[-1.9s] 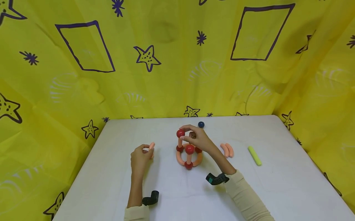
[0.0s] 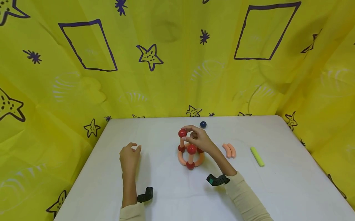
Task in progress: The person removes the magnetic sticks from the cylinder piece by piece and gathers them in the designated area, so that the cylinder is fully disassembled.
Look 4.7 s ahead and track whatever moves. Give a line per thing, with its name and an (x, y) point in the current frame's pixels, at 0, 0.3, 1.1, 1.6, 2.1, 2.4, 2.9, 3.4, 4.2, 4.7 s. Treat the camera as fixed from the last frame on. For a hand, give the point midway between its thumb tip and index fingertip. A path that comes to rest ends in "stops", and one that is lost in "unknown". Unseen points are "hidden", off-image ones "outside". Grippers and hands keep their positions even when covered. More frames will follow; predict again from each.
red magnetic ball: (183, 133) (183, 133) (182, 134) (182, 134) (182, 134) (181, 134) (182, 131) (185, 129) (205, 132) (205, 129)
left hand: (142, 146) (170, 144) (186, 142) stops
right hand: (185, 135) (185, 134) (185, 135) (184, 136) (184, 136) (184, 136) (185, 132) (189, 130) (209, 131) (210, 129)

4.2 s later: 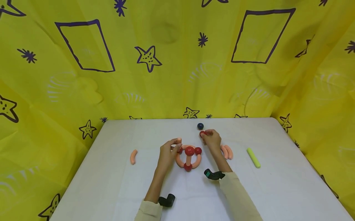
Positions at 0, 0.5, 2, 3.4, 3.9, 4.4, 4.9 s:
red magnetic ball: (202, 134) (203, 131) (207, 127) stops
left hand: (183, 142) (183, 142) (175, 146) (192, 159) (193, 162) stops
right hand: (206, 132) (207, 130) (211, 130) (192, 148) (191, 154) stops

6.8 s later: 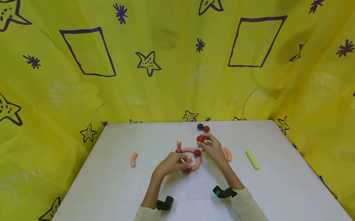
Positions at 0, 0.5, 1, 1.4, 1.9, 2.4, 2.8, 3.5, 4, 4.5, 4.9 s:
red magnetic ball: (201, 139) (203, 139) (203, 136) (203, 134) stops
right hand: (202, 140) (205, 140) (206, 136) (206, 135) (207, 135) (208, 136) (203, 135) (189, 160) (190, 165) stops

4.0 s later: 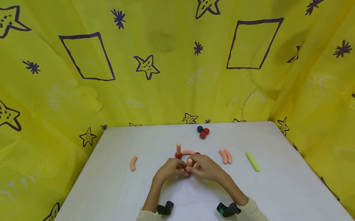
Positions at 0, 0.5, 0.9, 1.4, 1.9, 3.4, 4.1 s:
straight peach magnetic stick: (189, 164) (189, 163) (190, 163) (190, 163) (191, 163) (193, 159) (211, 151)
right hand: (189, 168) (190, 169) (192, 169) (192, 167) (194, 168) (193, 163) (212, 148)

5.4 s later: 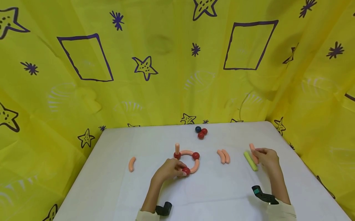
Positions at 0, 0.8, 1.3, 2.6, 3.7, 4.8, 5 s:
left hand: (189, 172) (189, 172) (189, 172) (178, 167) (180, 158) stops
right hand: (258, 151) (257, 156) (258, 156) (216, 151) (187, 172) (188, 175) (189, 175)

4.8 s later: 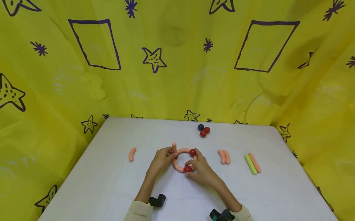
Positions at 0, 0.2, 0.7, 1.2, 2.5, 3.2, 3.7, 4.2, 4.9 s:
straight peach magnetic stick: (174, 148) (174, 148) (174, 150) (176, 154) (179, 156) stops
left hand: (179, 153) (179, 153) (179, 156) (180, 159) (181, 164) stops
right hand: (188, 171) (189, 171) (191, 171) (197, 163) (180, 160) (180, 163) (180, 161) stops

